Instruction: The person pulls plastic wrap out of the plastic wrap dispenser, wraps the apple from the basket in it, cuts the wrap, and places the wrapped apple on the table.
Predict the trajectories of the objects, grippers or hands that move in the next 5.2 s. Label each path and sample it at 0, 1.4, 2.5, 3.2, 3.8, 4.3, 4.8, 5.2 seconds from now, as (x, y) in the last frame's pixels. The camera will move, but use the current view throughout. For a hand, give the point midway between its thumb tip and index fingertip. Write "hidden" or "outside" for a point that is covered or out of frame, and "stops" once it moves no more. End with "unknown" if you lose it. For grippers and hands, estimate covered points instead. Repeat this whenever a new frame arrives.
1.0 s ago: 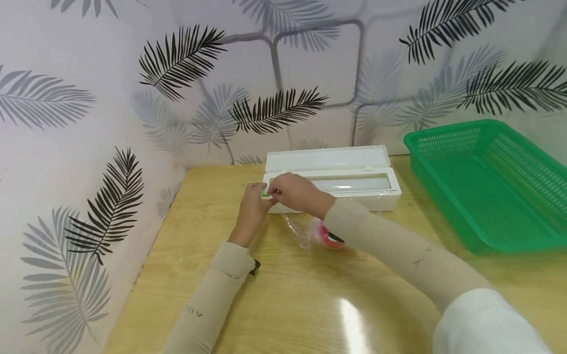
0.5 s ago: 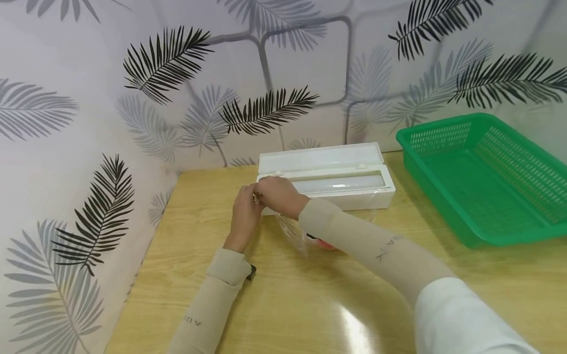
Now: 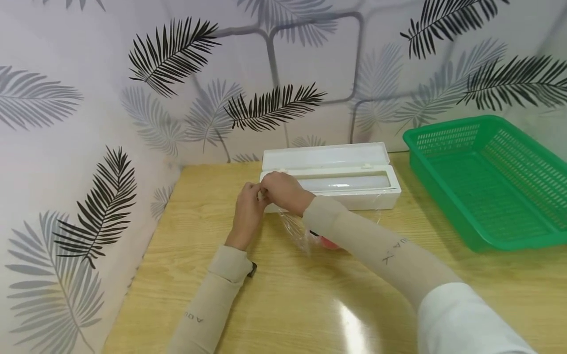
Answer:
right hand: (268, 196) (283, 189) (301, 187) (323, 189) (332, 190) (350, 189) (359, 188) (375, 187)

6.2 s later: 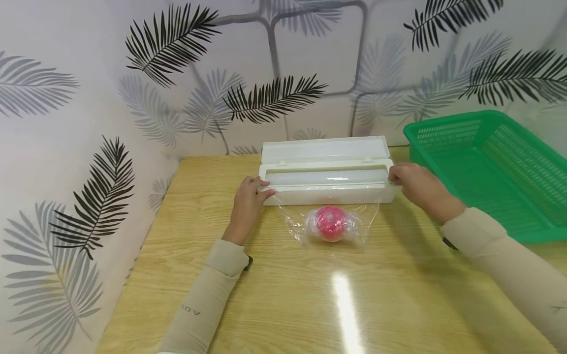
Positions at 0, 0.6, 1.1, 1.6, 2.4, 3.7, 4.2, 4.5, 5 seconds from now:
red apple: (330, 223) (330, 223) (330, 223) (330, 223) (333, 251) (332, 248) (332, 250) (332, 239) (337, 222)
clear plastic wrap sheet: (328, 213) (325, 214) (326, 218) (328, 226) (328, 247) (332, 248) (332, 251) (333, 239) (338, 221)
left hand: (276, 188) (273, 185) (279, 200) (272, 209) (265, 244) (313, 232) (333, 246) (328, 230) (329, 208)
right hand: (388, 182) (360, 186) (359, 195) (369, 205) (376, 255) (345, 238) (339, 244) (339, 234) (342, 208)

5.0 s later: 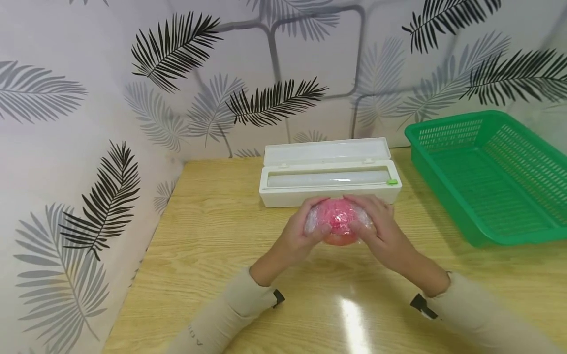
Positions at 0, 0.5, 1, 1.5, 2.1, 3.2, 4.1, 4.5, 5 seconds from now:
red apple: (338, 221) (333, 221) (338, 225) (340, 225) (347, 220) (339, 217) (344, 207) (344, 211) (339, 206)
clear plastic wrap sheet: (338, 219) (334, 218) (337, 222) (340, 224) (347, 220) (340, 217) (344, 207) (343, 211) (338, 206)
left hand: (330, 208) (323, 200) (325, 201) (326, 199) (344, 215) (323, 193) (341, 192) (342, 197) (334, 191)
right hand: (343, 208) (339, 203) (342, 203) (350, 199) (357, 191) (340, 203) (354, 180) (357, 182) (350, 185)

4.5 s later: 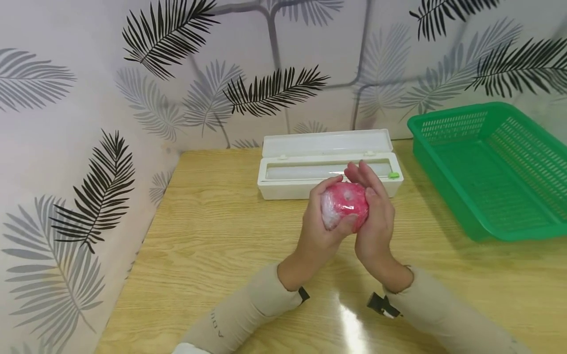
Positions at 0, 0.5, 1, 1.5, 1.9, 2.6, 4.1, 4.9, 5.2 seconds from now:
red apple: (346, 207) (341, 202) (337, 203) (344, 199) (346, 200) (347, 213) (349, 215) (350, 224) (349, 221)
clear plastic wrap sheet: (345, 207) (339, 202) (337, 203) (344, 199) (346, 200) (347, 213) (349, 215) (350, 224) (349, 221)
left hand: (343, 193) (335, 187) (330, 185) (330, 180) (333, 186) (334, 189) (339, 202) (349, 220) (347, 212)
right hand: (359, 177) (352, 180) (346, 187) (354, 179) (355, 184) (346, 201) (350, 194) (346, 187) (346, 184)

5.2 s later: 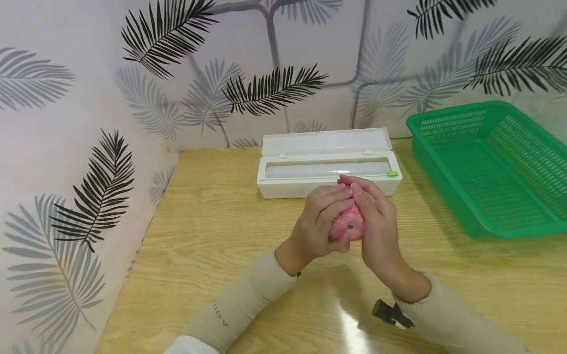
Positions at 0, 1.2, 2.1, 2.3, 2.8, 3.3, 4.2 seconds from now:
red apple: (347, 219) (345, 208) (348, 214) (345, 210) (342, 207) stops
clear plastic wrap sheet: (347, 219) (345, 208) (347, 214) (344, 210) (342, 207) stops
left hand: (345, 210) (340, 191) (350, 208) (344, 201) (332, 189) (334, 185) (339, 190)
right hand: (345, 182) (350, 190) (351, 181) (350, 181) (343, 194) (347, 183) (347, 174)

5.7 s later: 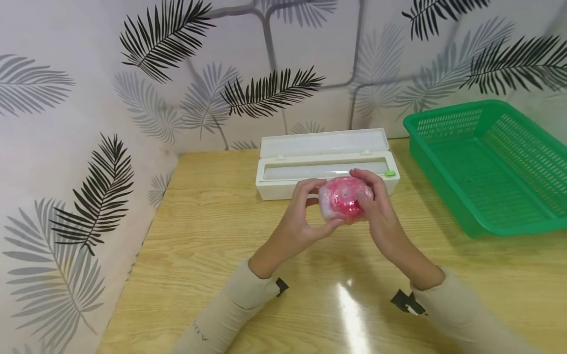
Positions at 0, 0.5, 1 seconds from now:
red apple: (346, 200) (339, 209) (334, 213)
clear plastic wrap sheet: (345, 200) (339, 209) (334, 213)
left hand: (331, 201) (327, 207) (324, 210)
right hand: (350, 182) (344, 204) (338, 210)

